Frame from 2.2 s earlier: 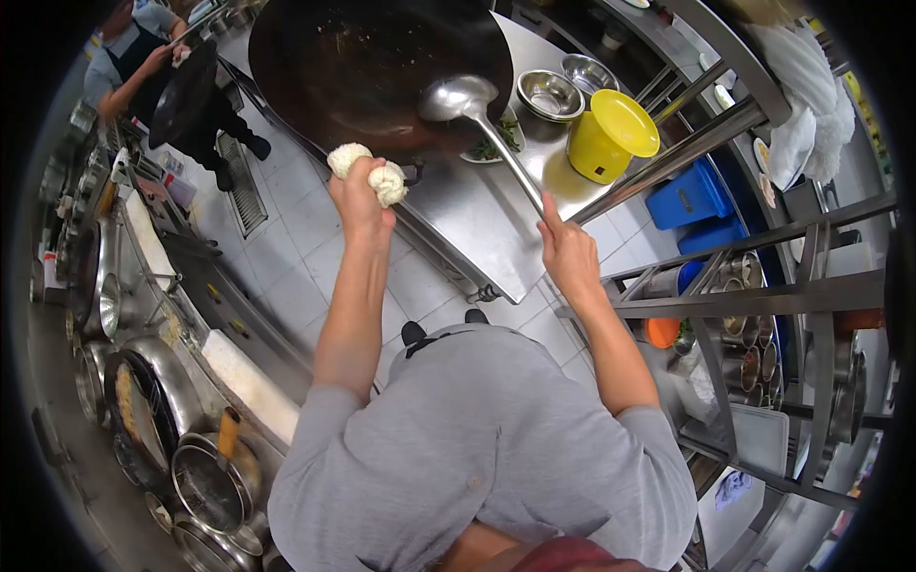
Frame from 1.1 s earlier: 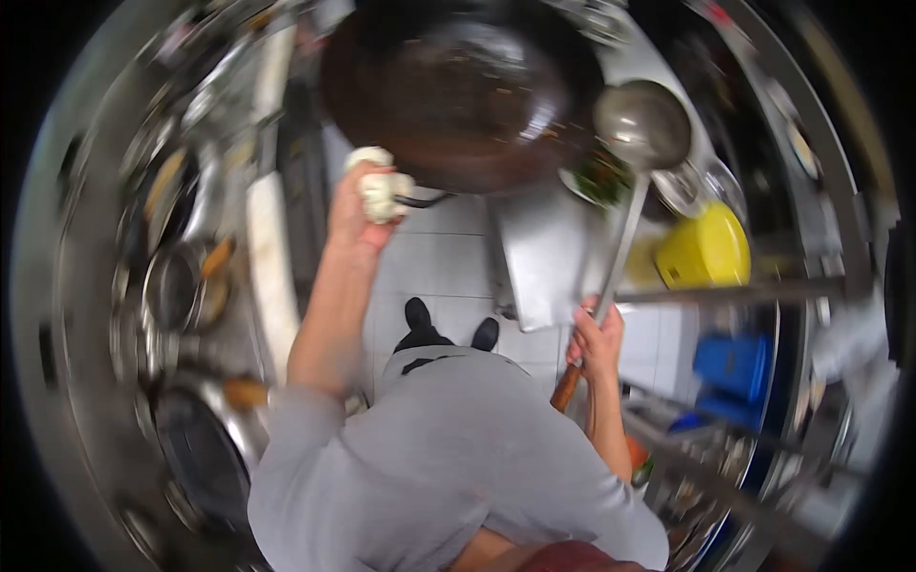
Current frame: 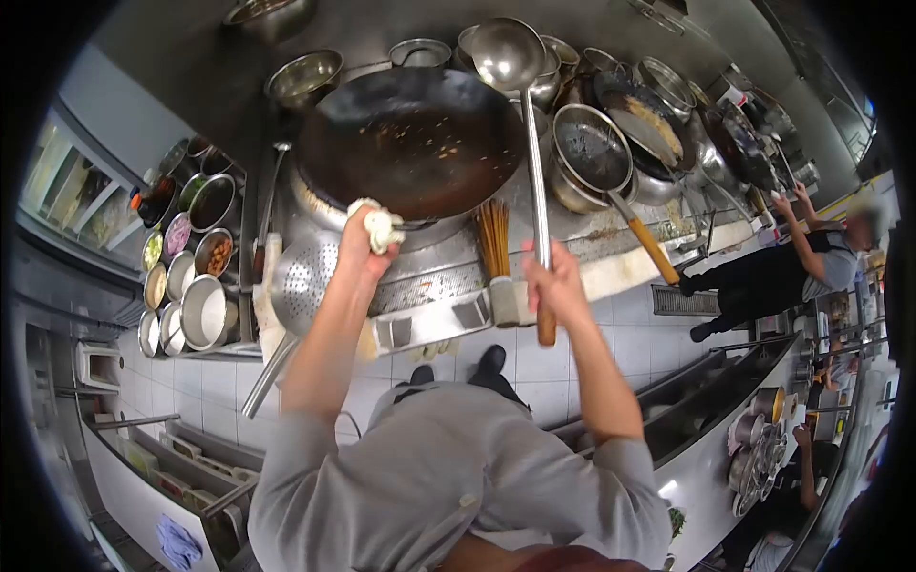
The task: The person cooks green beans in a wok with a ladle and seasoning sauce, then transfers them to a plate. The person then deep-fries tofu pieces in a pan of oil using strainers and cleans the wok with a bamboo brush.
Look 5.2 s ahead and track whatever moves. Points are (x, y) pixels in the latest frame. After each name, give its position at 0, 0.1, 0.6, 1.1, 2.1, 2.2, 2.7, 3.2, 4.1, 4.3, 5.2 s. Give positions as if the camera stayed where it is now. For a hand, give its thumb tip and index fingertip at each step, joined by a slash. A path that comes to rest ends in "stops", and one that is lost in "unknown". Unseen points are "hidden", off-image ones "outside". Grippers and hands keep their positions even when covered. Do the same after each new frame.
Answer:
large black wok: (411, 146) (402, 144) (393, 138) stops
steel ladle with wooden grip: (530, 122) (531, 81) (530, 60) (499, 99) (437, 171) stops
bunched white cloth: (376, 225) (374, 222) (386, 208) (397, 289) (428, 328) stops
yellowish towel: (437, 349) hidden hidden hidden (444, 352) (447, 351) (479, 364) (481, 339) stops
left hand: (377, 205)/(380, 209) (373, 204)/(375, 207) (386, 187)/(387, 192) (396, 288)/(398, 275) (427, 361)/(421, 357) (449, 363)/(447, 358) (453, 361)/(434, 363) (452, 404)/(440, 404) (588, 345)/(576, 347) (594, 332)/(582, 335) (638, 237)/(634, 236)
right hand: (525, 262)/(526, 248) (545, 183)/(543, 165) (543, 69)/(540, 71) (546, 104)/(508, 110) (472, 364)/(475, 354) (464, 360)/(466, 339) (503, 371)/(508, 372) (625, 357)/(619, 364) (675, 252)/(666, 247) (675, 264)/(665, 264) (712, 193)/(710, 192)

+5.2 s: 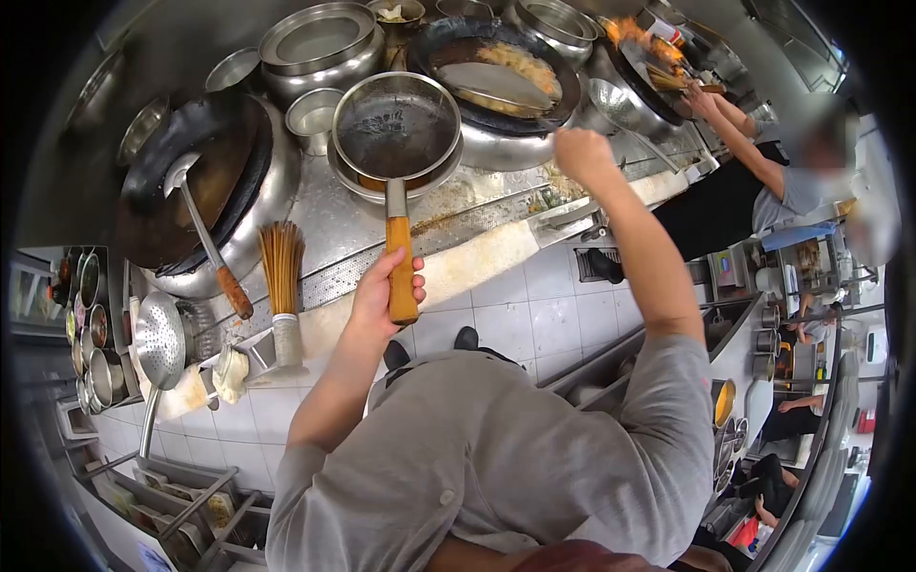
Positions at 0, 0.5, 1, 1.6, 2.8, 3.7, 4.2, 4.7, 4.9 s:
mesh strainer with wooden handle: (396, 127) (374, 87) (377, 91) (384, 49) (397, 130) (388, 129) stops
flat mesh skimmer with wire handle: (495, 87) (541, 57) (511, 72) (501, 53) (514, 25) (526, 63) (500, 43) (490, 76) (486, 78)
batch of golden tofu cubes: hidden (504, 86) (494, 75) (482, 63) (409, 136) (395, 133) stops
batch of browned fried meat pieces: hidden hidden hidden (575, 89) (575, 89) (490, 80) (485, 77) hidden hidden
left hand: (400, 249)/(406, 245) (388, 223)/(385, 219) (405, 197)/(400, 195) (427, 132)/(421, 132) (394, 247)/(402, 242) (360, 206)/(353, 200) (387, 162)/(381, 156) (340, 213)/(341, 237) (335, 256)/(364, 283)
right hand: (567, 146)/(568, 144) (632, 138)/(624, 138) (597, 142)/(587, 150) (596, 134)/(585, 143) (579, 151)/(567, 150) (589, 143)/(578, 138) (582, 153)/(573, 133) (544, 152)/(550, 147) (516, 167)/(527, 155)

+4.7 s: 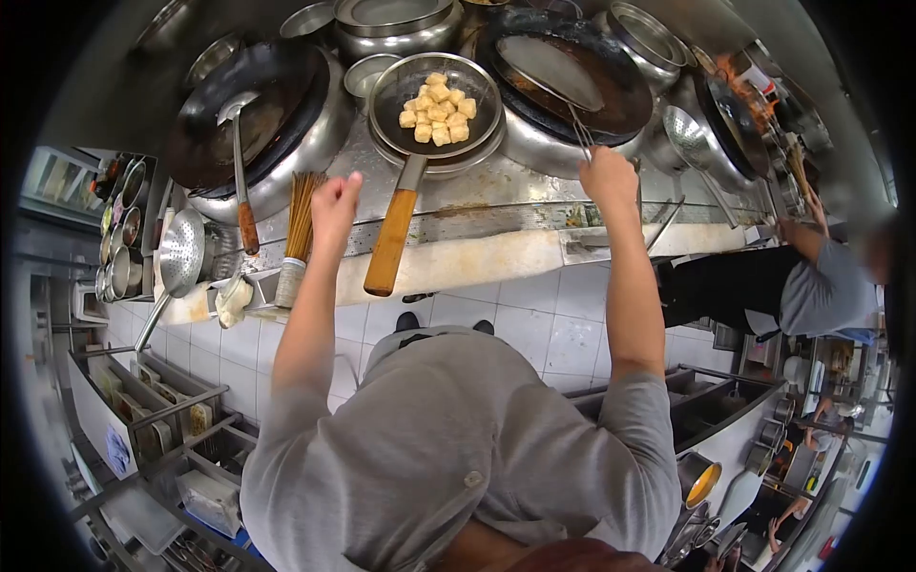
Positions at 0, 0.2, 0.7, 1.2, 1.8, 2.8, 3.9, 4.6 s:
flat mesh skimmer with wire handle: (550, 73) (545, 75) (545, 75) (545, 75) (554, 76) (572, 51) (558, 37) (560, 23)
batch of browned fried meat pieces: hidden hidden hidden hidden hidden (551, 45) (526, 71) (526, 71)
left hand: (359, 178)/(357, 200) (344, 217)/(366, 250) (373, 250)/(381, 266) (361, 250)/(367, 257) (381, 227)/(406, 252) (371, 241)/(394, 256) (372, 232)/(398, 244) (367, 250)/(389, 263)
right hand: (585, 164)/(594, 160) (541, 171)/(560, 161) (424, 212)/(422, 220) (431, 213)/(424, 211) (563, 157)/(570, 157) (631, 148)/(620, 148) (607, 149)/(605, 116) (624, 132)/(617, 100)

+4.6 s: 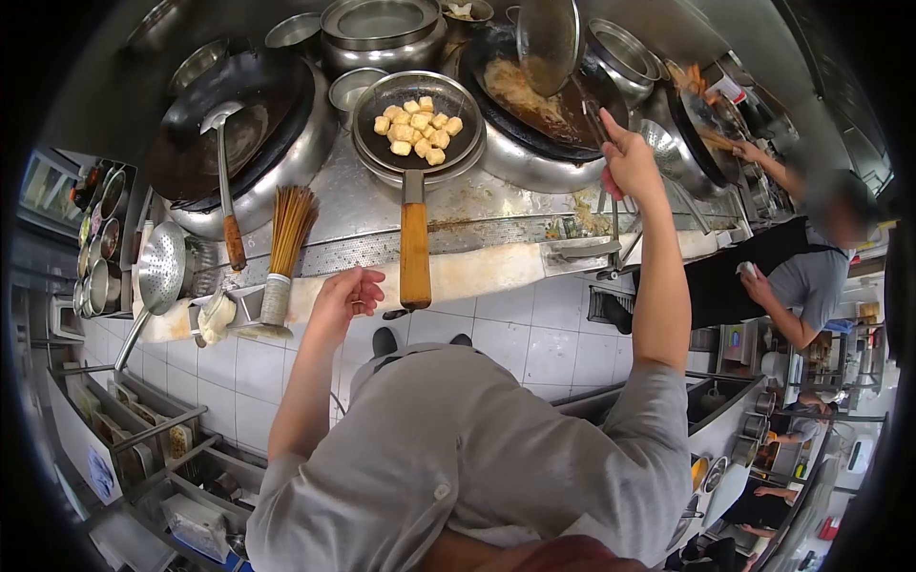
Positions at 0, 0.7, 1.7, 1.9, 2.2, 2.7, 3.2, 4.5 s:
flat mesh skimmer with wire handle: (548, 43) (543, 48) (551, 47) (563, 45) (543, 51) (616, 54) (582, 103) (565, 84)
batch of browned fried meat pieces: (515, 86) (515, 86) (515, 86) (515, 86) (515, 86) (515, 86) (515, 86) (573, 89)
left hand: (359, 265)/(381, 278) (400, 286)/(408, 296) (397, 298)/(400, 309) (392, 299)/(396, 310) (405, 297)/(408, 305) (402, 301)/(405, 296) (406, 303)/(405, 299) (418, 250)/(429, 247)
right hand: (609, 149)/(602, 118) (591, 136)/(584, 109) (611, 135)/(604, 104) (623, 145)/(616, 113) (597, 136)/(592, 109) (655, 157)/(654, 136) (637, 185)/(627, 171) (591, 194)/(586, 178)

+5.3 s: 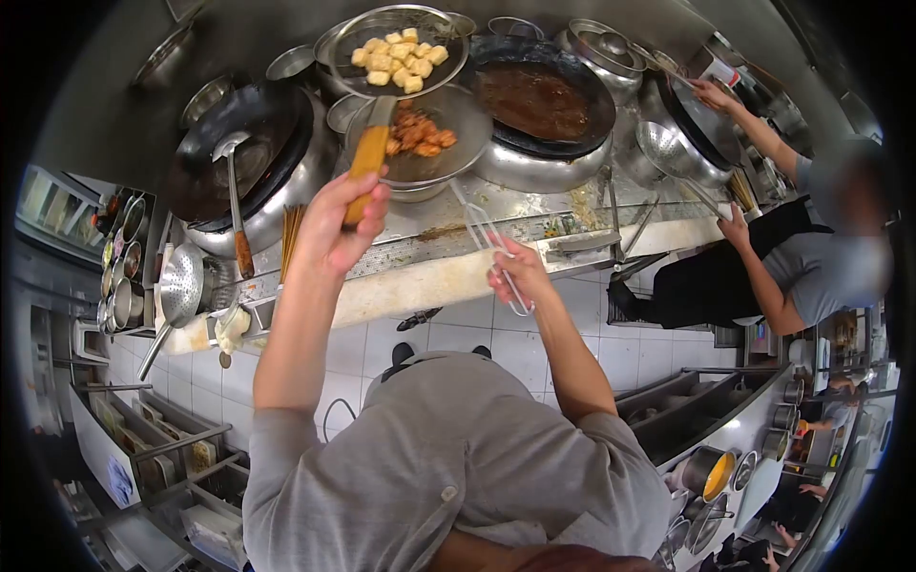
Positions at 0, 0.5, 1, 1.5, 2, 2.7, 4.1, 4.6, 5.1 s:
mesh strainer with wooden handle: (398, 53) (520, 81) (535, 72) (546, 39) (559, 45) (567, 89) (518, 81) (538, 103) (538, 103)
flat mesh skimmer with wire handle: (419, 136) (409, 137) (409, 137) (409, 137) (409, 137) (409, 137) (409, 137) (409, 137) (401, 132)
batch of golden tofu cubes: (399, 60) (523, 87) (521, 84) (520, 99) (520, 99) (531, 99) (499, 100) (517, 117) (517, 117)
batch of browned fried meat pieces: (418, 133) (399, 135) (399, 135) (399, 135) (399, 135) (399, 135) (399, 135) (399, 135) (392, 130)
left hand: (373, 175)/(388, 169) (541, 139)/(539, 144) (429, 269)/(416, 301) (336, 419)/(332, 414) (266, 340)/(246, 349) (292, 356)/(290, 361) (397, 352)/(396, 349) (424, 333)/(427, 333) (408, 325)/(417, 327)
right hand: (497, 254)/(490, 235) (558, 154)/(537, 165) (570, 124)/(565, 128) (586, 147)/(587, 130) (590, 152)/(589, 129) (579, 128)/(576, 128) (515, 166)/(532, 138) (514, 269)/(506, 266) (445, 270)/(434, 266)

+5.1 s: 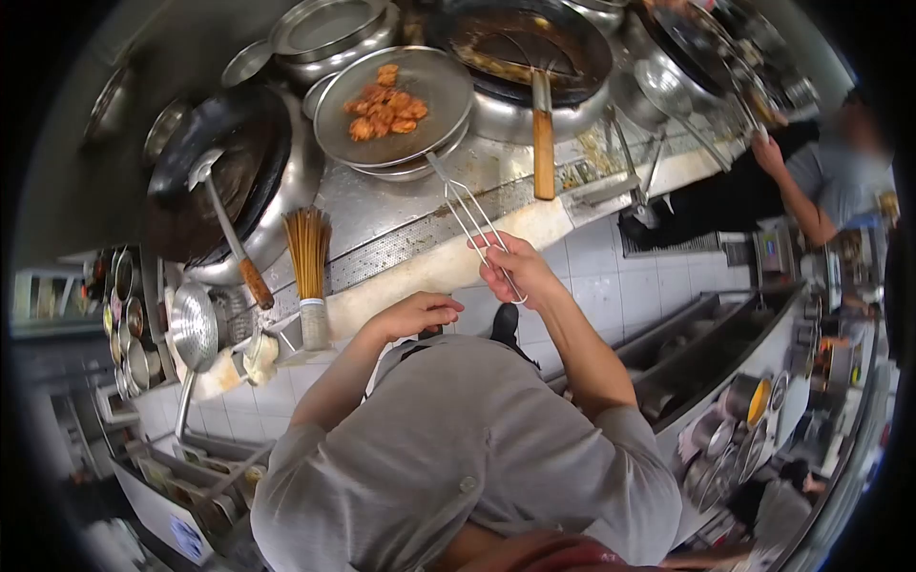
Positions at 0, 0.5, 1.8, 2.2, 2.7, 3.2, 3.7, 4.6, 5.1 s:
mesh strainer with wooden handle: (527, 54) (527, 54) (527, 54) (527, 54) (527, 54) (527, 54) (527, 54) (527, 51) (562, 16)
flat mesh skimmer with wire handle: (394, 107) (500, 136) (782, 509) (792, 492) (799, 485) (795, 493) (773, 267) (397, 107) (397, 107)
batch of browned fried meat pieces: (384, 107) (493, 130) (770, 485) (769, 475) (766, 461) (766, 461) hidden hidden hidden
left hand: (454, 313)/(461, 310) (473, 326)/(472, 337) (568, 360)/(561, 363) (564, 361)/(557, 361) (542, 353)/(535, 354) (527, 349)/(522, 348) (516, 344)/(503, 346) (438, 333)/(439, 337) (404, 384)/(404, 386)
right hand: (488, 251)/(473, 248) (568, 386)/(544, 374) (731, 531)/(726, 529) (749, 521)/(745, 520) (739, 510)/(734, 511) (729, 506)/(723, 503) (696, 427)/(689, 411) (536, 165)/(549, 123) (628, 100)/(625, 91)

